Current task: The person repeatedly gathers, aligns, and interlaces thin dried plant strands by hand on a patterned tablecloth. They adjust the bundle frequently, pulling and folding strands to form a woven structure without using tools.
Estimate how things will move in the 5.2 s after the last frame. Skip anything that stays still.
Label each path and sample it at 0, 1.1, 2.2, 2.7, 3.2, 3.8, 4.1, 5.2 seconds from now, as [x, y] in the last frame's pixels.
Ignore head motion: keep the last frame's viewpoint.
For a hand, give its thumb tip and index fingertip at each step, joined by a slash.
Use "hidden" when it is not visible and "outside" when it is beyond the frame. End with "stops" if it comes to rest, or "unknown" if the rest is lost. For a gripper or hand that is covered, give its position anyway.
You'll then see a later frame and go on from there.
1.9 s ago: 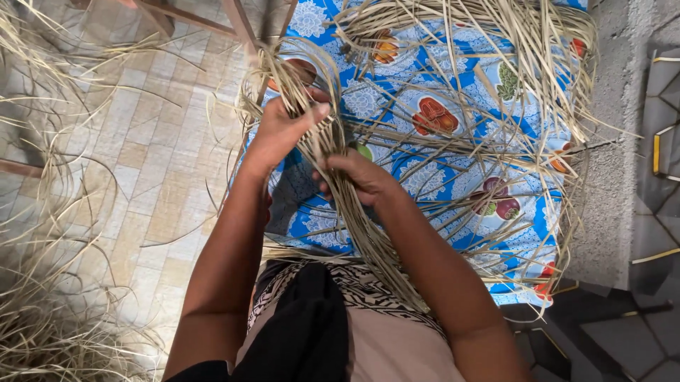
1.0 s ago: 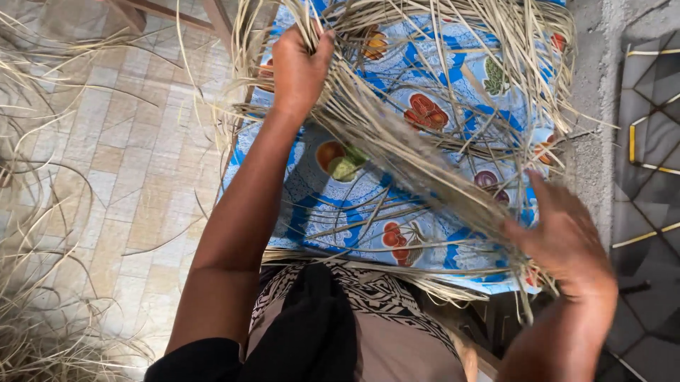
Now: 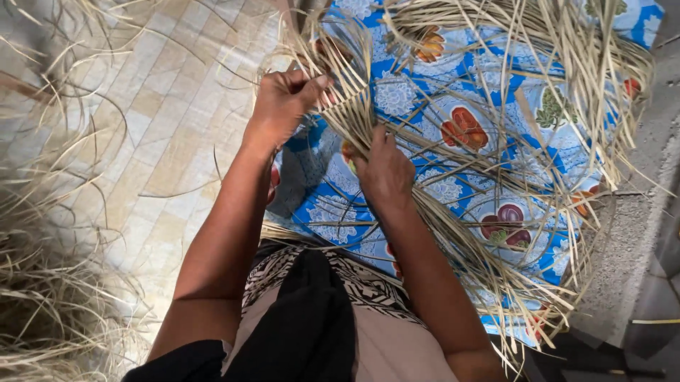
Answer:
partly woven bundle of dried straw strands: [357, 127] [354, 126] [354, 125] [349, 119] [342, 119] [360, 110] [359, 110] [359, 116]
left hand: [329, 78]/[333, 90] [351, 95]/[342, 100] [350, 84]/[347, 90] [351, 64]/[344, 78] [352, 60]/[350, 64] [344, 50]/[341, 65] [336, 68]/[333, 76] [350, 69]/[327, 78]
right hand: [350, 152]/[375, 134] [360, 156]/[378, 126] [360, 156]/[375, 127] [353, 150]/[366, 142] [347, 149]/[356, 143] [365, 137]/[367, 146] [365, 137]/[368, 144] [357, 141]/[363, 143]

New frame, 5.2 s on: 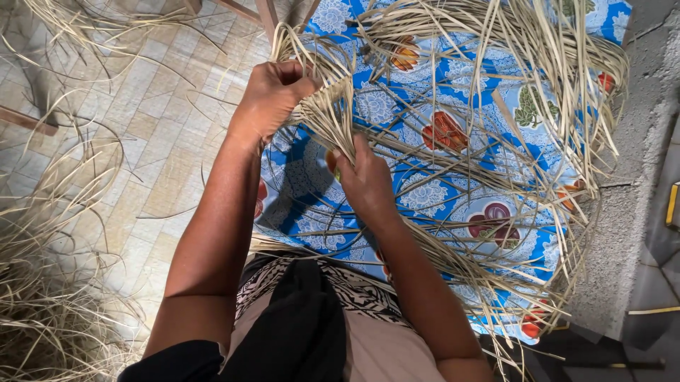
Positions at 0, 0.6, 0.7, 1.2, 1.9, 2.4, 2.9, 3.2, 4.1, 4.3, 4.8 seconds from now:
partly woven bundle of dried straw strands: [336, 127] [327, 128] [328, 128] [322, 130] [318, 133] [307, 140] [288, 168] [306, 170] [308, 158] stops
left hand: [323, 84]/[301, 94] [326, 85]/[318, 90] [325, 86]/[320, 88] [330, 81]/[316, 92] [309, 81]/[304, 80] [237, 95]/[215, 98] [286, 138]/[279, 144] [311, 131]/[316, 124] [320, 132]/[318, 124] [272, 105]/[273, 127] [286, 135]/[284, 136]
right hand: [337, 151]/[343, 153] [329, 156]/[336, 154] [330, 156]/[336, 155] [327, 163]/[333, 159] [313, 169]/[331, 156] [337, 168]/[336, 146] [316, 189]/[315, 176] [326, 188]/[329, 175] [323, 193]/[328, 175] [328, 190]/[329, 175] [327, 189]/[329, 169]

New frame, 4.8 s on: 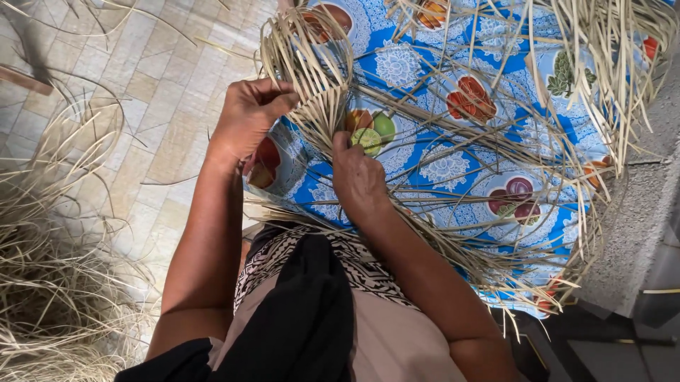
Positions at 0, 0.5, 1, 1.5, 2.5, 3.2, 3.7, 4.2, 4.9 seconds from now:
partly woven bundle of dried straw strands: [321, 119] [324, 116] [324, 117] [323, 118] [332, 134] [330, 130] [328, 134] [330, 122] [346, 105]
left hand: [304, 95]/[302, 96] [304, 95]/[305, 92] [316, 88]/[314, 96] [327, 84]/[322, 97] [344, 84]/[345, 81] [342, 78]/[341, 82] [342, 73]/[333, 96] [304, 57]/[304, 64] [347, 48]/[356, 61]
right hand: [343, 157]/[346, 135] [344, 157]/[346, 134] [343, 157]/[345, 135] [342, 156]/[345, 135] [356, 63]/[361, 69] [346, 86]/[346, 86] [330, 110]/[334, 99] [539, 263]/[569, 218] [337, 141]/[368, 105]

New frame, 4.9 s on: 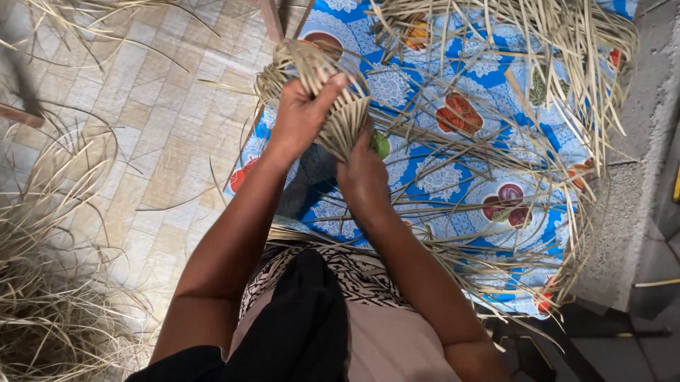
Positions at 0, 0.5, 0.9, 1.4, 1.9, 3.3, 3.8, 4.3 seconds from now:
partly woven bundle of dried straw strands: [343, 125] [366, 121] [359, 132] [356, 128] [374, 119] [380, 143] [386, 157] [397, 146]
right hand: [336, 158]/[363, 123] [360, 145]/[366, 139] [351, 145]/[356, 125] [346, 157]/[365, 130] [364, 136]/[359, 133] [374, 173]/[380, 188] [365, 205]/[364, 202] [393, 181]/[392, 190]

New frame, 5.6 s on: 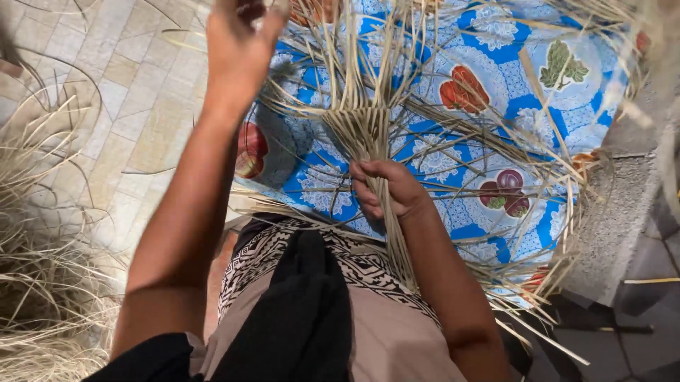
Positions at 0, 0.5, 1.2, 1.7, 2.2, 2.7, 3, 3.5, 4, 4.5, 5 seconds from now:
partly woven bundle of dried straw strands: [363, 133] [362, 131] [362, 132] [365, 135] [369, 115] [398, 92] [382, 104] [393, 102] [373, 104] [370, 111] [372, 123]
left hand: [287, 36]/[291, 33] [348, 101]/[340, 117] [365, 98]/[368, 98] [390, 105]/[379, 105] [364, 68]/[363, 63] [323, 38]/[315, 45] [329, 70]/[385, 114] outside [348, 110]/[348, 90] [316, 86]/[331, 77] [349, 100]/[332, 123]
right hand: [360, 164]/[363, 179] [360, 165]/[363, 180] [356, 166]/[357, 180] [350, 170]/[352, 186] [338, 159]/[388, 116] [379, 131]/[381, 138] [365, 126]/[379, 156] [384, 134]/[388, 154] [360, 125]/[363, 150] [356, 135]/[369, 165] [412, 107]/[417, 87]

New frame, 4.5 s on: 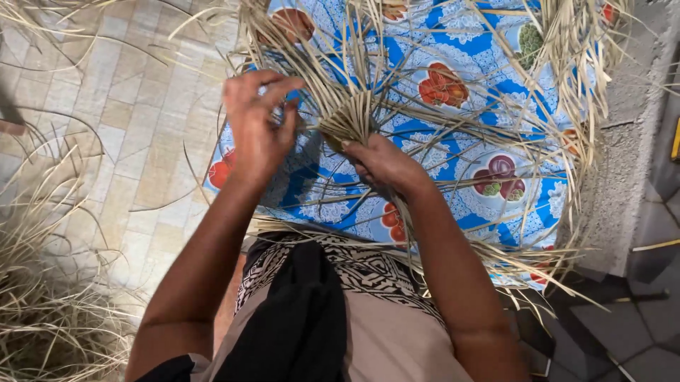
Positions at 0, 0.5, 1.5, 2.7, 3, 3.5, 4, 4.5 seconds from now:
left hand: [294, 104]/[307, 94] [328, 112]/[315, 136] [295, 115]/[303, 119] [294, 115]/[300, 117] [287, 107]/[296, 113] [291, 104]/[297, 101] [293, 112]/[290, 106] [331, 97]/[315, 92]
right hand: [341, 143]/[357, 171] [386, 110]/[390, 91] [377, 71]/[371, 79] [369, 79]/[365, 77] [387, 63]/[372, 60] [374, 68]/[357, 66] [335, 129]/[374, 85] [344, 149]/[362, 114]

